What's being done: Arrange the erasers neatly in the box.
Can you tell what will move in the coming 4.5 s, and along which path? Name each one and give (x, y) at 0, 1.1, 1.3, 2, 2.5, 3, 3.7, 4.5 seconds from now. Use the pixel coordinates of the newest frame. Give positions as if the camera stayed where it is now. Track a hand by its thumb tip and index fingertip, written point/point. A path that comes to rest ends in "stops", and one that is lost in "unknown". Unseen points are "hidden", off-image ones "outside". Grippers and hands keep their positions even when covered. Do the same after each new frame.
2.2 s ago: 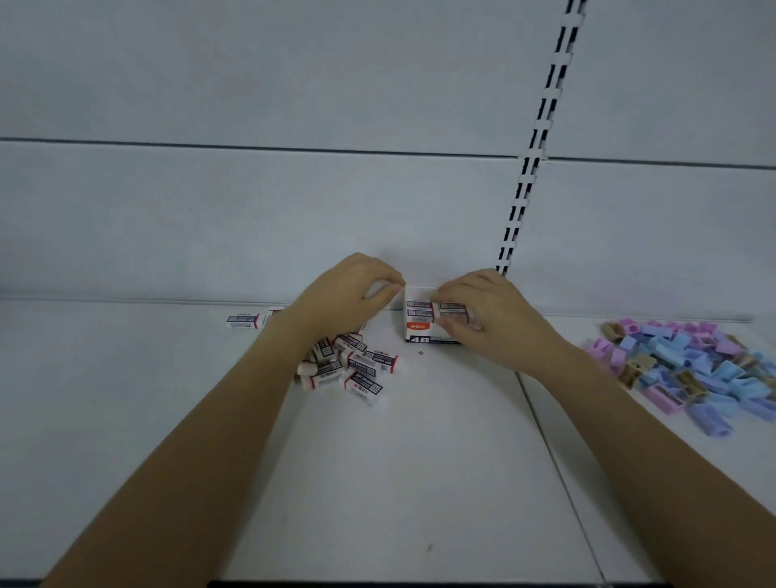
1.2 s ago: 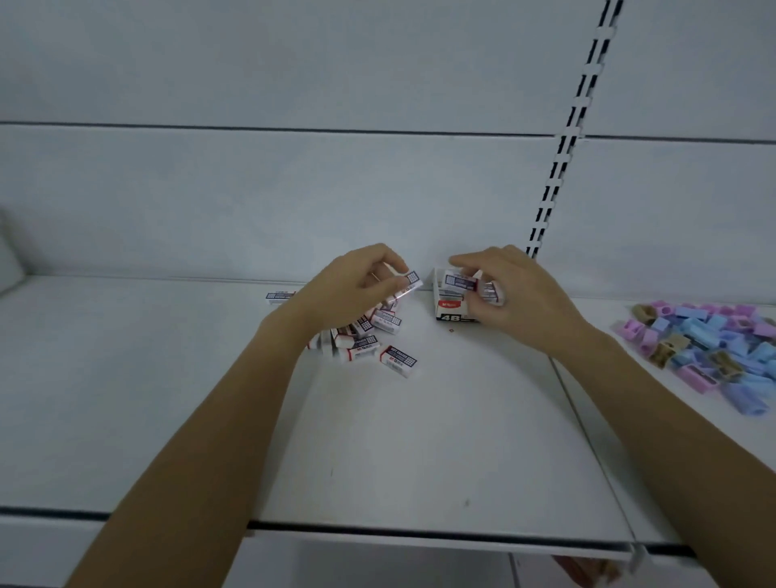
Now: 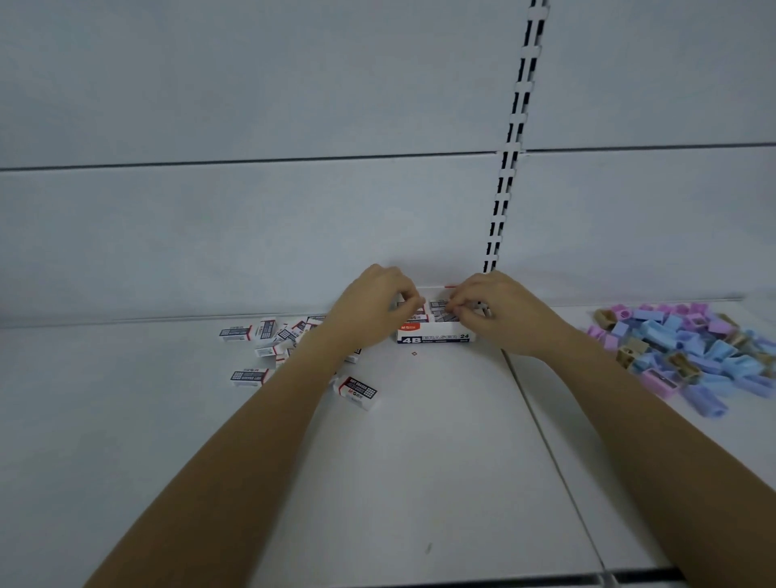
white eraser in printed sleeve: (356, 390) (356, 390) (356, 390) (373, 378) (408, 321) (459, 294) (445, 316) (444, 319)
white eraser in printed sleeve: (353, 355) (353, 355) (353, 355) (332, 349) (346, 312) (409, 292) (418, 313) (414, 312)
left hand: (422, 299)/(412, 313) (416, 304)/(405, 314) (379, 287)/(380, 287) (347, 347)/(353, 332) (366, 306)/(358, 291) (415, 285)/(400, 287) (417, 303)/(408, 323) (423, 316)/(415, 329)
right hand: (455, 307)/(446, 312) (445, 299)/(459, 324) (425, 305)/(422, 305) (375, 383)/(351, 364) (410, 327)/(402, 319) (465, 296)/(455, 291) (460, 318)/(444, 326) (459, 329)/(457, 338)

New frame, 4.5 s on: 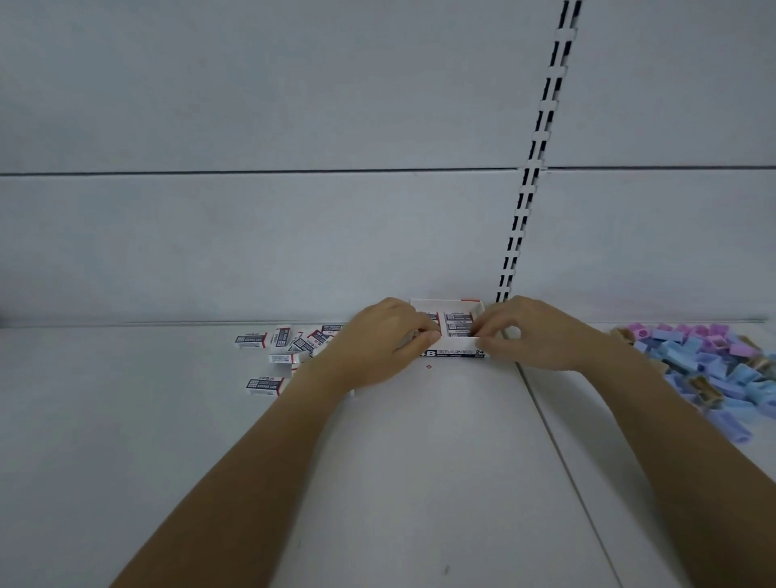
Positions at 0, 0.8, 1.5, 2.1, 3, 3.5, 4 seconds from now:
left hand: (440, 330)/(430, 342) (435, 330)/(429, 342) (429, 335)/(433, 334) (430, 320)/(433, 326) (429, 322)/(435, 333) (429, 342)/(430, 339) (434, 335)/(436, 330)
right hand: (475, 343)/(472, 352) (443, 352)/(434, 335) (457, 324)/(471, 343) (466, 312)/(457, 335) (449, 346)/(441, 337) (443, 352)/(440, 332) (458, 348)/(453, 331)

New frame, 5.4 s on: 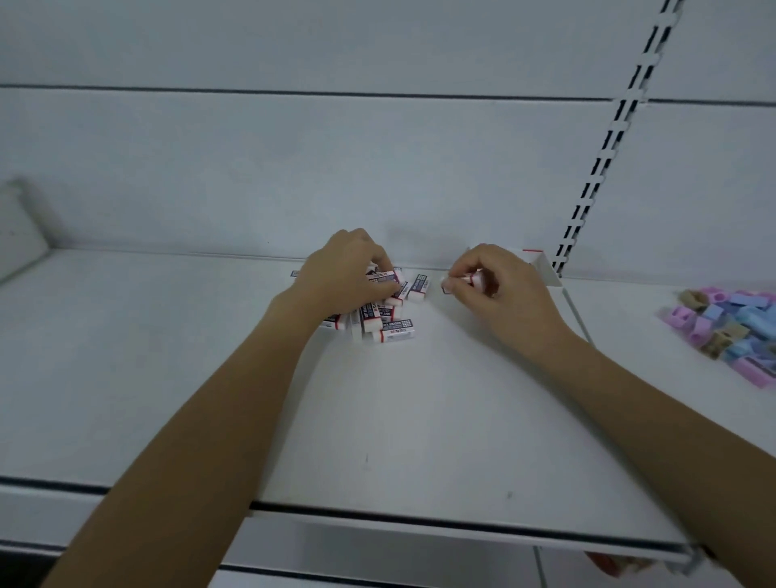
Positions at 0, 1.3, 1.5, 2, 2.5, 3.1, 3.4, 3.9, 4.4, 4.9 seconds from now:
white eraser in printed sleeve: (384, 278) (501, 270) (503, 270) (502, 267) (495, 266) (486, 264) hidden hidden hidden hidden
white eraser in printed sleeve: (462, 282) (522, 271) (522, 272) (518, 269) (519, 268) (522, 265) (522, 265) (522, 265) hidden hidden
white eraser in printed sleeve: (418, 287) (418, 287) (418, 287) (418, 287) (418, 287) (415, 296) (423, 297) (427, 270) (545, 240) (523, 272)
white eraser in printed sleeve: hidden hidden hidden hidden (397, 291) (379, 288) (374, 271) (395, 234) (497, 243) (497, 269)
left hand: (402, 280)/(391, 270) (497, 247)/(487, 252) (502, 253)/(482, 271) (499, 256)/(490, 265) (395, 252)/(390, 249) (382, 281)/(379, 273) (389, 269)/(377, 263) (397, 229)/(388, 224) (494, 243)/(480, 237) (491, 258)/(486, 257)
right hand: (442, 282)/(452, 282) (534, 261)/(523, 264) (531, 262)/(533, 283) (525, 266)/(515, 270) (431, 293)/(439, 296) (417, 308)/(420, 306) (423, 307)/(426, 284) (444, 273)/(427, 261) (568, 242)/(548, 234) (540, 268)/(521, 262)

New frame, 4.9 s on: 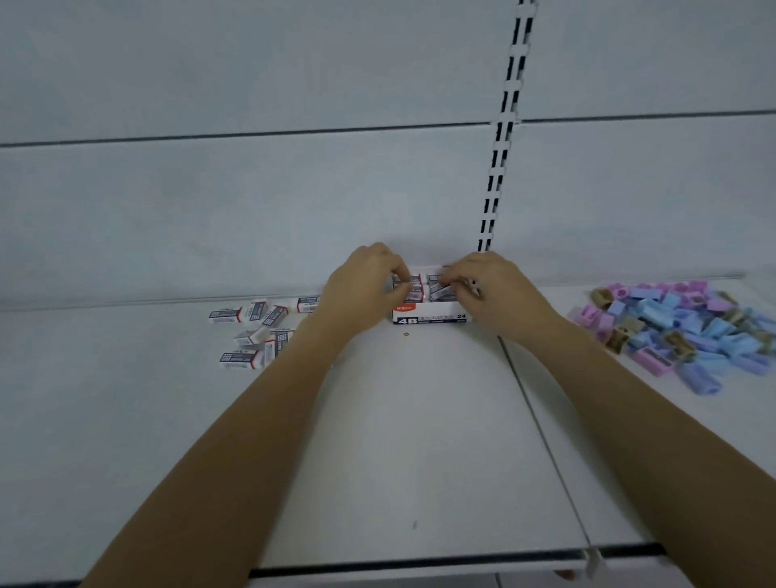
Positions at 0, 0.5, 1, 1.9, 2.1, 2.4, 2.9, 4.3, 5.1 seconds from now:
white eraser in printed sleeve: (317, 362) (317, 362) (317, 362) (317, 362) (345, 366) (365, 339) (392, 306) (446, 295) (443, 295)
white eraser in printed sleeve: (307, 303) (307, 303) (307, 303) (313, 304) (308, 307) (311, 296) (342, 273) (412, 295) (411, 296)
left hand: (409, 278)/(406, 277) (416, 291)/(412, 295) (421, 294)/(413, 291) (288, 303)/(314, 294) (298, 309)/(316, 291) (301, 296)/(326, 272) (342, 271)/(342, 258) (412, 290)/(400, 313) (402, 277)/(407, 273)
right hand: (457, 282)/(441, 278) (449, 287)/(454, 304) (442, 287)/(444, 301) (343, 362)/(330, 357) (344, 372)/(351, 362) (374, 346)/(355, 323) (397, 322)/(378, 302) (471, 283)/(450, 286) (474, 286)/(451, 293)

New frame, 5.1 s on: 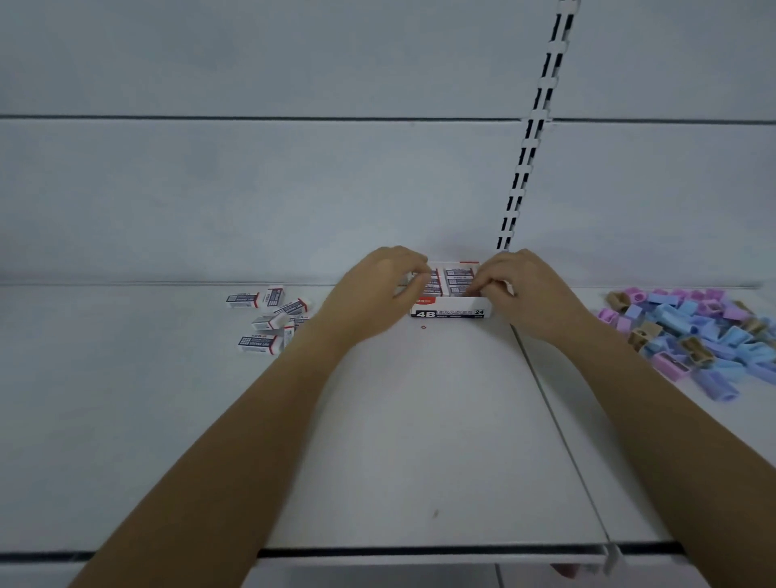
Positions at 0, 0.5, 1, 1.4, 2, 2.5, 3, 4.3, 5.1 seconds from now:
white eraser in printed sleeve: (335, 313) (335, 313) (339, 311) (348, 328) (411, 272) (466, 289) (461, 293) (460, 291) hidden
white eraser in printed sleeve: (295, 308) (295, 308) (297, 310) (304, 316) (358, 269) (438, 287) (434, 290) (432, 291) hidden
left hand: (423, 270)/(427, 267) (310, 270)/(320, 265) (288, 293)/(306, 288) (312, 313)/(324, 296) (360, 253)/(372, 255) (440, 276)/(447, 276) (434, 281)/(440, 284) (443, 299)/(427, 298) (230, 296)/(247, 281)
right hand: (491, 283)/(469, 290) (402, 292)/(383, 287) (355, 332)/(334, 336) (359, 340)/(344, 319) (427, 277)/(408, 267) (488, 292)/(472, 286) (485, 292)/(465, 290) (466, 311)/(460, 302) (315, 286)/(290, 279)

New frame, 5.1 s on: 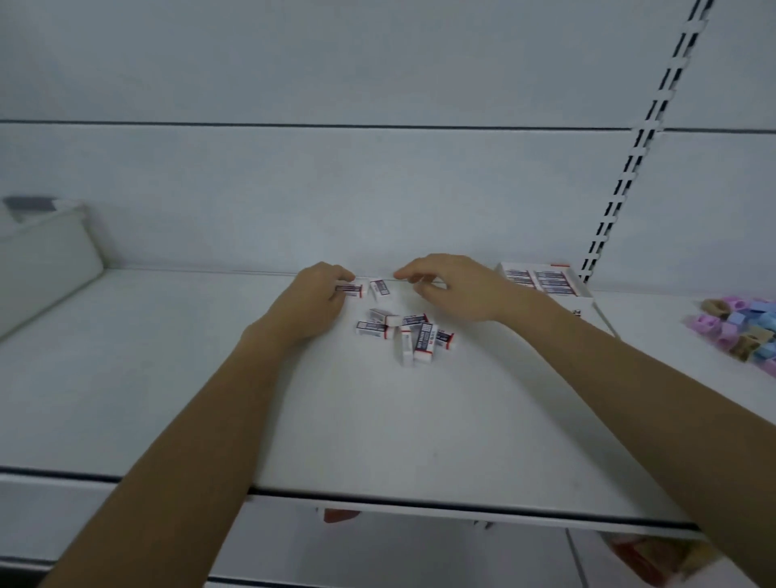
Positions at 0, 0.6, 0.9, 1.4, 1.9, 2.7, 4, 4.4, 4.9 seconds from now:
white eraser in printed sleeve: (348, 291) (361, 280) (360, 273) (481, 251) (527, 267) (536, 267) (529, 268) stops
white eraser in printed sleeve: (381, 289) (394, 290) (398, 283) (550, 235) (553, 270) (553, 271) (566, 269) stops
white eraser in printed sleeve: (444, 338) (444, 338) (444, 338) (444, 338) (444, 338) (444, 338) (444, 338) (464, 338) (493, 322)
white eraser in printed sleeve: (415, 320) (415, 320) (415, 320) (415, 320) (415, 320) (415, 320) (416, 320) (428, 308) (452, 277)
left hand: (337, 287)/(349, 274) (348, 279)/(361, 263) (347, 278)/(358, 261) (465, 251)/(471, 245) (513, 267)/(514, 264) (535, 274)/(516, 276) (417, 306)/(424, 302) (427, 303)/(431, 295) (448, 277)/(461, 255)
right hand: (419, 280)/(394, 273) (401, 296)/(405, 288) (401, 290)/(387, 263) (547, 237)/(556, 231) (562, 275)/(554, 273) (567, 278)/(551, 276) (485, 343)/(449, 335) (493, 340)/(462, 333) (504, 327)/(490, 310)

